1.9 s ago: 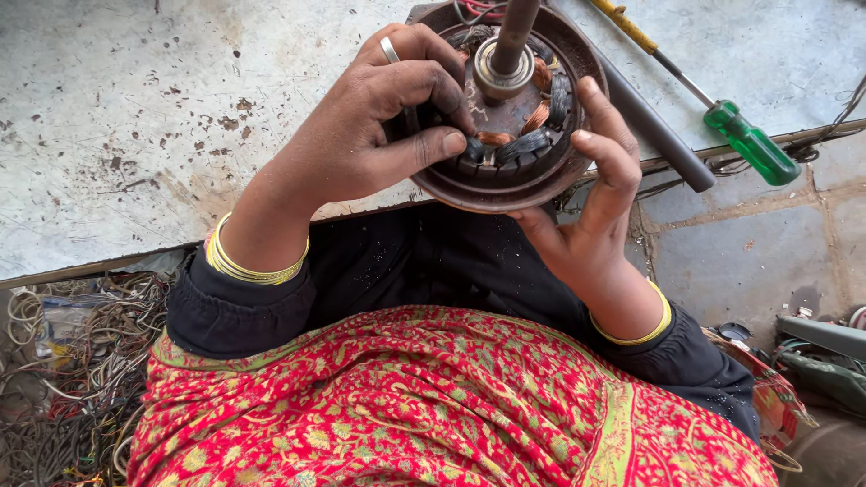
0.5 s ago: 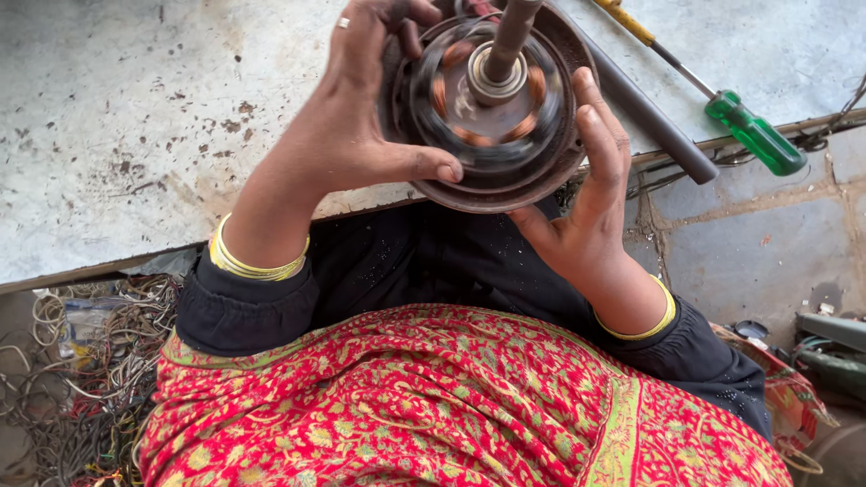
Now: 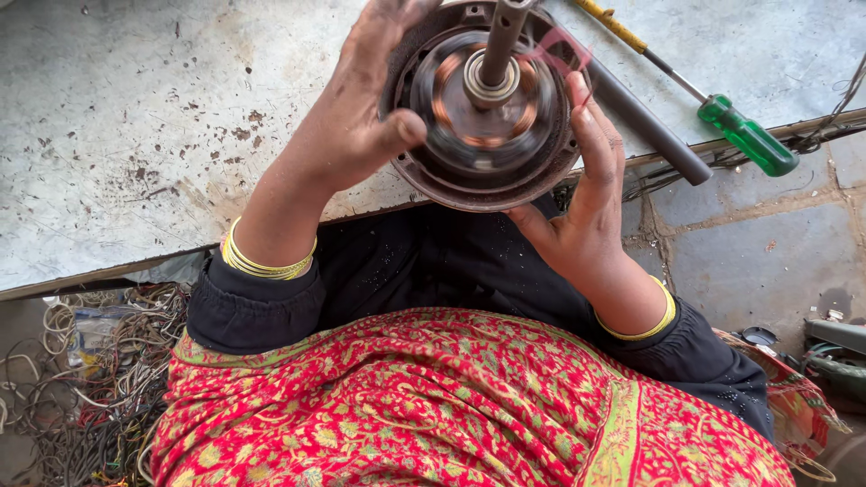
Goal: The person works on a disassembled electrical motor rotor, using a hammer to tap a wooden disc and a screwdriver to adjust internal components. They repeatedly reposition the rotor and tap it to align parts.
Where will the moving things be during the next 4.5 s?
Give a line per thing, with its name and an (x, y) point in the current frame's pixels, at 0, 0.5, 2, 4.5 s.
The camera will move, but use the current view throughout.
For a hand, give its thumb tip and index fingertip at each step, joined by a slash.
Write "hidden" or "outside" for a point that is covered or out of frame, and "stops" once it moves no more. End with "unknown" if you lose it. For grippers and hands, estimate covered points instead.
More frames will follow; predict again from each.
round motor assembly with shaft and copper windings: (484, 106) (486, 106) outside (467, 0)
left hand: (391, 126)/outside (311, 57)/outside outside outside
right hand: (495, 193)/(582, 110) (498, 191)/(586, 113) (452, 89)/outside (555, 96)/(586, 42)

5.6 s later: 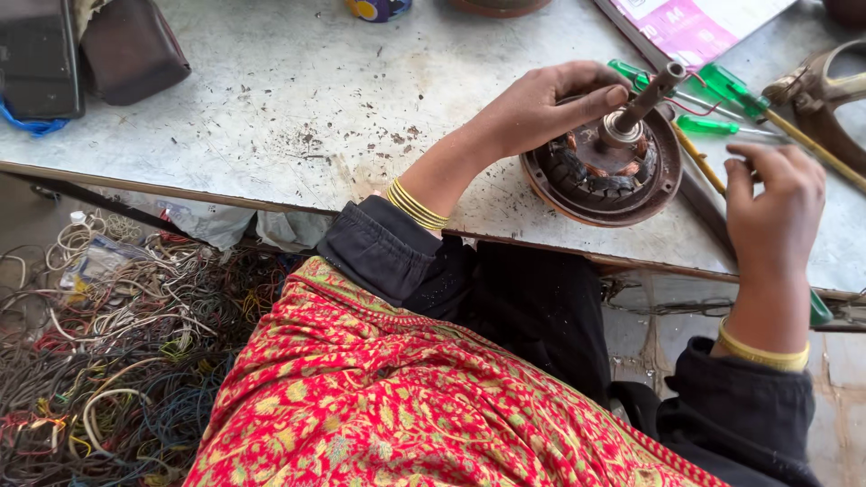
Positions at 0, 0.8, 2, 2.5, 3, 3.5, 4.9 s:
round motor assembly with shaft and copper windings: (602, 153) (592, 148) (588, 145) (589, 149) (584, 143) (581, 141) (582, 153)
small green-handled screwdriver: (724, 129) hidden (662, 228) (662, 243) (659, 233) (660, 232) (696, 249)
left hand: (616, 104)/(621, 92) (605, 94)/(613, 81) (609, 147)/(614, 94) (603, 156)/(621, 106) (601, 149)/(615, 102) (597, 150)/(611, 107) (593, 173)/(598, 114)
right hand: (736, 175)/(732, 161) (739, 145)/(752, 125) (642, 207)/(647, 190) (650, 205)/(633, 213) (645, 189)/(627, 204) (646, 193)/(628, 205) (848, 293)/(698, 244)

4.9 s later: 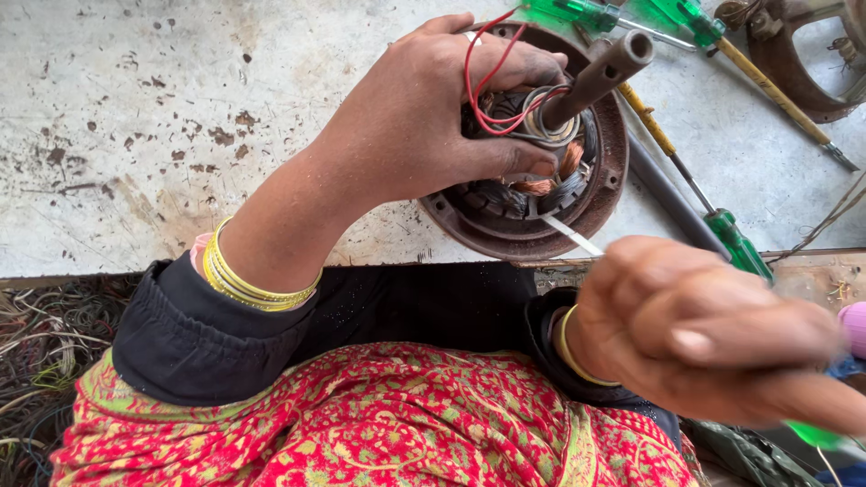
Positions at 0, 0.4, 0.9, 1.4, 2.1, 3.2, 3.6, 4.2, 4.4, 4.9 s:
round motor assembly with shaft and copper windings: (528, 146) (530, 157) (526, 155) (525, 148) (529, 156) (520, 156) (515, 165) (520, 169) (519, 168) (513, 165)
small green-handled screwdriver: (704, 345) (664, 333) (653, 293) (630, 320) (635, 315) (621, 351) (609, 365) (582, 375) (567, 373) (528, 340)
left hand: (545, 178)/(549, 80) (541, 184)/(558, 78) (543, 176)/(556, 81) (543, 175)/(566, 87) (544, 175)/(567, 87) (526, 174)/(543, 82) (515, 194)/(533, 93) stops
right hand: outside/(703, 330) (757, 357)/(636, 316) (775, 324)/(663, 278) (705, 337)/(616, 298) (723, 327)/(637, 282) (701, 412)/(626, 354) (680, 453)/(603, 386) (587, 465)/(546, 398) (547, 466)/(518, 396) (460, 406)/(471, 354)

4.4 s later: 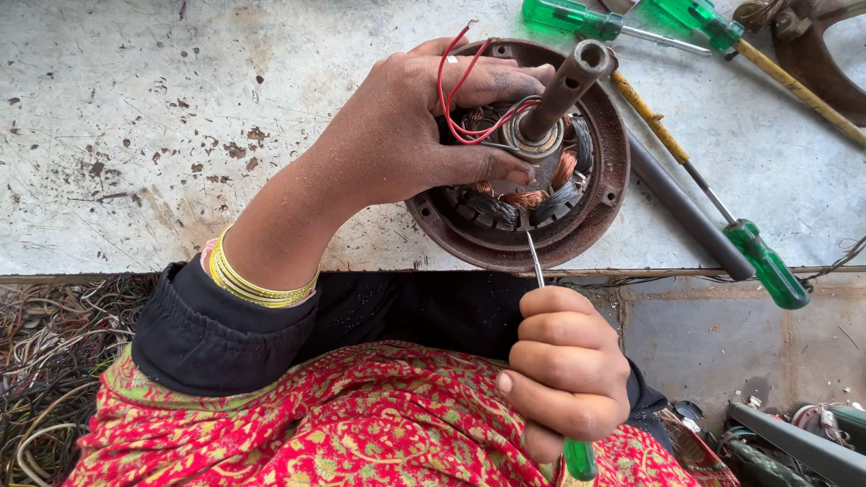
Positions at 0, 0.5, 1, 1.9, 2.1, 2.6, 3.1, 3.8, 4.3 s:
round motor assembly with shaft and copper windings: (520, 157) (514, 154) (510, 153) (511, 152) (510, 152) (511, 151) (509, 151) (499, 152) (507, 152)
small green-handled screwdriver: (558, 358) (523, 328) (512, 326) (500, 316) (499, 311) (553, 318) (526, 328) (572, 340) (723, 295)
left hand: (521, 188)/(541, 86) (518, 183)/(536, 84) (515, 186)/(533, 86) (509, 181)/(525, 77) (508, 179)/(525, 76) (509, 173)/(527, 80) (510, 173)/(529, 77) (502, 175)/(523, 82) (514, 150)/(517, 85)
right hand: (531, 447)/(508, 380) (452, 386)/(467, 338) (443, 365)/(427, 338) (416, 323)/(401, 328) (416, 316)/(403, 327) (475, 312)/(465, 341) (443, 341)/(438, 355) (533, 370)/(538, 367) (729, 305)/(728, 208)

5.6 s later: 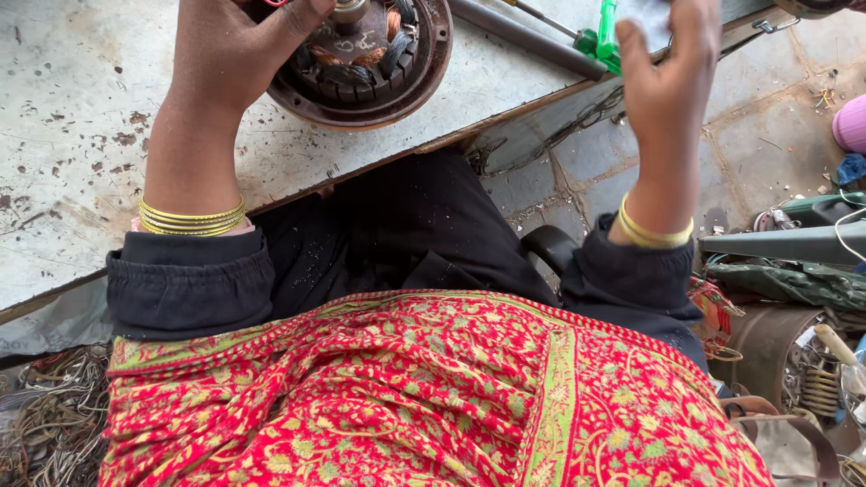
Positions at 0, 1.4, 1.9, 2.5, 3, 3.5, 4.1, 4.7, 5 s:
round motor assembly with shaft and copper windings: (355, 43) (366, 29) (364, 41) hidden hidden hidden hidden hidden hidden
small green-handled screwdriver: (608, 24) (601, 75) stops
wooden cabinet door: (541, 124) (541, 124) (576, 118) (565, 108) (572, 118) (578, 132) (576, 122) (534, 117) (562, 134)
left hand: (321, 11)/(314, 17) outside/(309, 5) (330, 14)/(325, 8) unknown
right hand: (610, 36)/(625, 10) (651, 92)/(651, 52) (481, 159)/(490, 155) (519, 183)/(525, 180) (533, 188)/(544, 184) (536, 205)/(539, 194) (537, 197)/(538, 191) (510, 172)/(513, 167) (503, 164)/(496, 160)

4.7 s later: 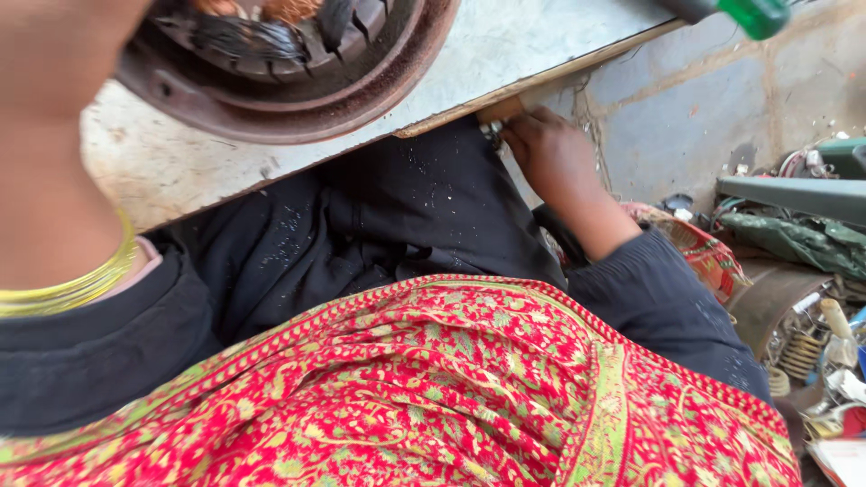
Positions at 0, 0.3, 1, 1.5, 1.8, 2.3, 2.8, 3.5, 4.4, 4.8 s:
round motor assembly with shaft and copper windings: hidden hidden (303, 35) (313, 36) (332, 10) (316, 4) (313, 14) (329, 32) outside outside
claw hammer with dark handle: (687, 8) (687, 8) (687, 8) (687, 8) (687, 8) (687, 8) outside outside (526, 87) (506, 97)
wooden cabinet door: (555, 84) (594, 118) (555, 243) hidden hidden hidden hidden hidden hidden hidden
right hand: (511, 138)/(515, 132) (502, 126)/(494, 120) (492, 158)/(505, 144) (505, 169)/(518, 159) (501, 166)/(505, 156) (459, 129)/(474, 74) (561, 53)/outside outside (552, 200)/(583, 145) (543, 197)/(563, 141)

